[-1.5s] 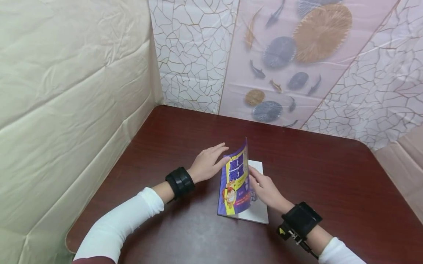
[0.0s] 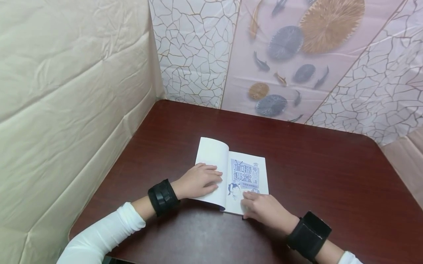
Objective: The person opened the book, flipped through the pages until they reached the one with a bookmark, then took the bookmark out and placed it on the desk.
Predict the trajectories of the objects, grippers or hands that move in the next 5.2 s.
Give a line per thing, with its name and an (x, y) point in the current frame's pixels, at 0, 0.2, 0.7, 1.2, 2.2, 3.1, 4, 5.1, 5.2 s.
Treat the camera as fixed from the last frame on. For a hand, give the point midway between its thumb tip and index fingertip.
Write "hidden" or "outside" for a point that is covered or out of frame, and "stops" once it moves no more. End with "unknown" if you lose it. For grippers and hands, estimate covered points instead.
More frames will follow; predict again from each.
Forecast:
left hand: (223, 182) (223, 182) (221, 182) (224, 166) (215, 183) (221, 176) (211, 180) (214, 181) (215, 181)
right hand: (248, 211) (250, 212) (254, 207) (242, 186) (240, 209) (246, 180) (242, 206) (251, 212) (252, 210)

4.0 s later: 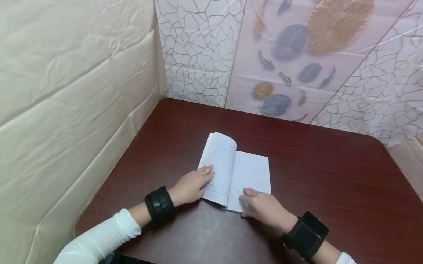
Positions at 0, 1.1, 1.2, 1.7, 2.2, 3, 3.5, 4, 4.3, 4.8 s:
left hand: (214, 179) (218, 180) (218, 180) (219, 178) (212, 165) (220, 179) (225, 179) (237, 185) (232, 174) (221, 172)
right hand: (245, 205) (254, 211) (255, 209) (254, 183) (226, 204) (244, 208) (258, 199) (251, 181) (252, 177) (251, 205)

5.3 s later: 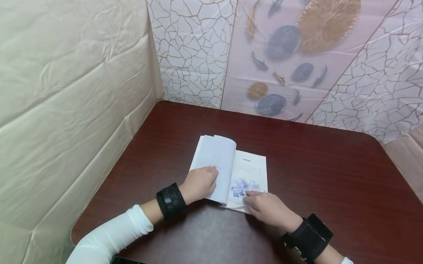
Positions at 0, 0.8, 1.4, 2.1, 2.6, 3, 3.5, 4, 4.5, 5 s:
left hand: (220, 178) (233, 191) (219, 164) (220, 175) (229, 189) (227, 187) (215, 166) (216, 172) (216, 174) (215, 178)
right hand: (250, 205) (245, 191) (246, 197) (246, 203) (252, 193) (248, 183) (243, 195) (242, 202) (244, 200) (248, 202)

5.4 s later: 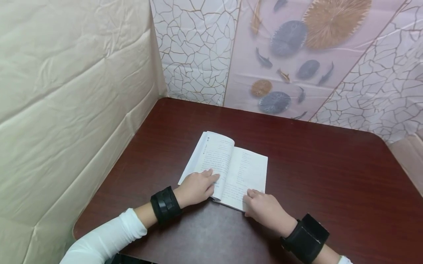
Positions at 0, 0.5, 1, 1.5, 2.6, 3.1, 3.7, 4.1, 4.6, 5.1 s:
left hand: (220, 179) (227, 185) (226, 181) (209, 164) (222, 174) (224, 175) (232, 186) (227, 175) (207, 171) (213, 172)
right hand: (250, 208) (253, 202) (248, 175) (244, 199) (247, 202) (252, 205) (245, 182) (254, 175) (248, 199) (250, 197)

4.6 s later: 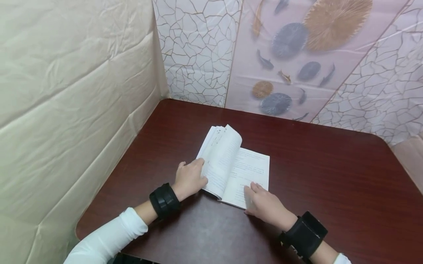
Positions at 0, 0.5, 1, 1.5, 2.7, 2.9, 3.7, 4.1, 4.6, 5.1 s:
left hand: (208, 172) (214, 173) (222, 174) (235, 183) (223, 168) (226, 172) (229, 172) (213, 159) (222, 170) (235, 181)
right hand: (249, 199) (251, 197) (252, 204) (250, 191) (250, 199) (251, 199) (254, 174) (252, 197) (253, 201) (250, 189)

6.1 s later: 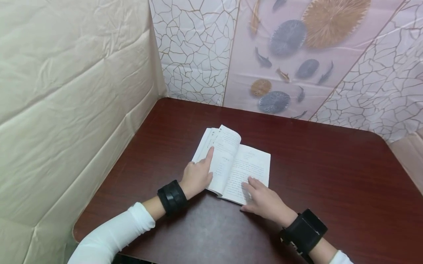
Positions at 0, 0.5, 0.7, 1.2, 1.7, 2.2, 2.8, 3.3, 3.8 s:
left hand: (216, 160) (222, 169) (223, 170) (235, 181) (232, 178) (216, 160) (223, 169) (227, 171) (230, 175)
right hand: (246, 194) (247, 196) (248, 196) (252, 188) (249, 171) (252, 192) (252, 196) (254, 204) (256, 197)

